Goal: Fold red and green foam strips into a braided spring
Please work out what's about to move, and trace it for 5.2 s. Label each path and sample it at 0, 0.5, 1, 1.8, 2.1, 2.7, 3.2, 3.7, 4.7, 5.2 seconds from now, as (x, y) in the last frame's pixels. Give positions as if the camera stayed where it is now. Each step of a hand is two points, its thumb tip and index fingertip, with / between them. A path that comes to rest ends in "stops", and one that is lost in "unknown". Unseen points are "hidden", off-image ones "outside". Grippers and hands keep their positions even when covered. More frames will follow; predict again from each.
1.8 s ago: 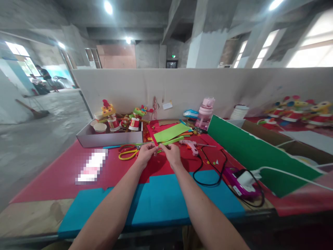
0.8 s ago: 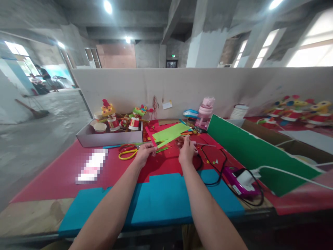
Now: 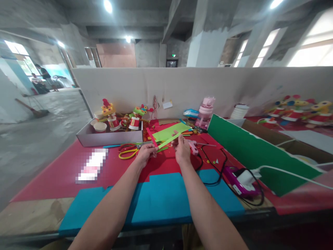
left hand: (160, 148)/(156, 150) (160, 149)/(157, 151) (161, 148)/(158, 151) (160, 148)/(156, 150) (160, 149)/(157, 151) (158, 147)/(154, 149) (159, 149)/(157, 151) (159, 150)/(156, 151) (159, 145)/(156, 150) (151, 140)/(149, 144)
right hand: (180, 133)/(174, 135) (180, 134)/(175, 133) (184, 135)/(180, 136) (173, 136)/(171, 141) (175, 136)/(174, 142) (168, 138)/(168, 145) (163, 142)/(169, 152) (184, 134)/(184, 144) (159, 144)/(161, 151) (161, 144)/(165, 151)

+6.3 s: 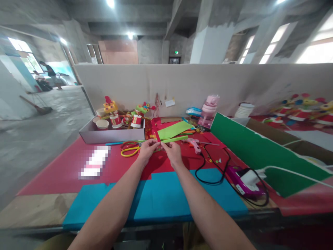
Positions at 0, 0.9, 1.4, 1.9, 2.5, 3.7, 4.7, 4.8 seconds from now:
red foam strip: (158, 135) (157, 133) (157, 134) (160, 133) (164, 133) stops
green foam strip: (174, 140) (167, 142) (151, 147) (152, 147) (150, 140) stops

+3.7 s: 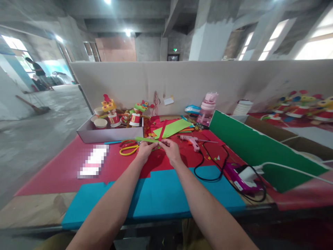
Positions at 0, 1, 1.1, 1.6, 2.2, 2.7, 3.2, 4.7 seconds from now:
red foam strip: (162, 131) (163, 132) (163, 132) (165, 131) (166, 137) (165, 139) (167, 140) (167, 141)
green foam strip: (147, 140) (147, 139) (147, 139) (148, 139) (153, 131) (154, 130) (158, 129) (156, 131)

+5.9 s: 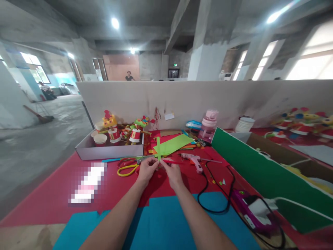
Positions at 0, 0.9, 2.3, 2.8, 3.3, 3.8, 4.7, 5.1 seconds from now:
red foam strip: (170, 160) (168, 160) (169, 163) (165, 165) (165, 166) (153, 170) (150, 164) (149, 164)

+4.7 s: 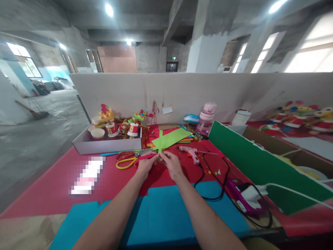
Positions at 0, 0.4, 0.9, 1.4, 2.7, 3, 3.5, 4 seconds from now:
red foam strip: (148, 157) (148, 156) (148, 154) (148, 152) (154, 150) (160, 144) (157, 146) (157, 145)
green foam strip: (161, 142) (162, 142) (162, 142) (164, 147) (169, 147) (176, 149) (173, 148) (173, 150)
left hand: (159, 155)/(158, 156) (159, 154)/(157, 156) (159, 154)/(158, 156) (159, 155)/(158, 159) (138, 144)/(137, 145) (161, 150)/(159, 151) (162, 153)/(161, 154) (162, 153)/(161, 156)

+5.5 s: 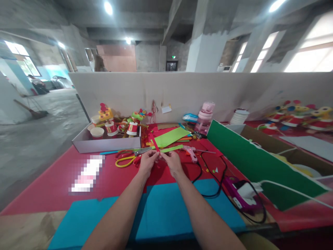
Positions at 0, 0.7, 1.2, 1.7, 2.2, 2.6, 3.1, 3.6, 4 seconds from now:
red foam strip: (156, 145) (155, 146) (156, 146) (158, 144) (160, 144) (161, 144) (161, 143) (162, 144) (168, 143)
green foam strip: (171, 149) (170, 148) (157, 155) (154, 159) (150, 155) (150, 155) (149, 154) (149, 152) (153, 146)

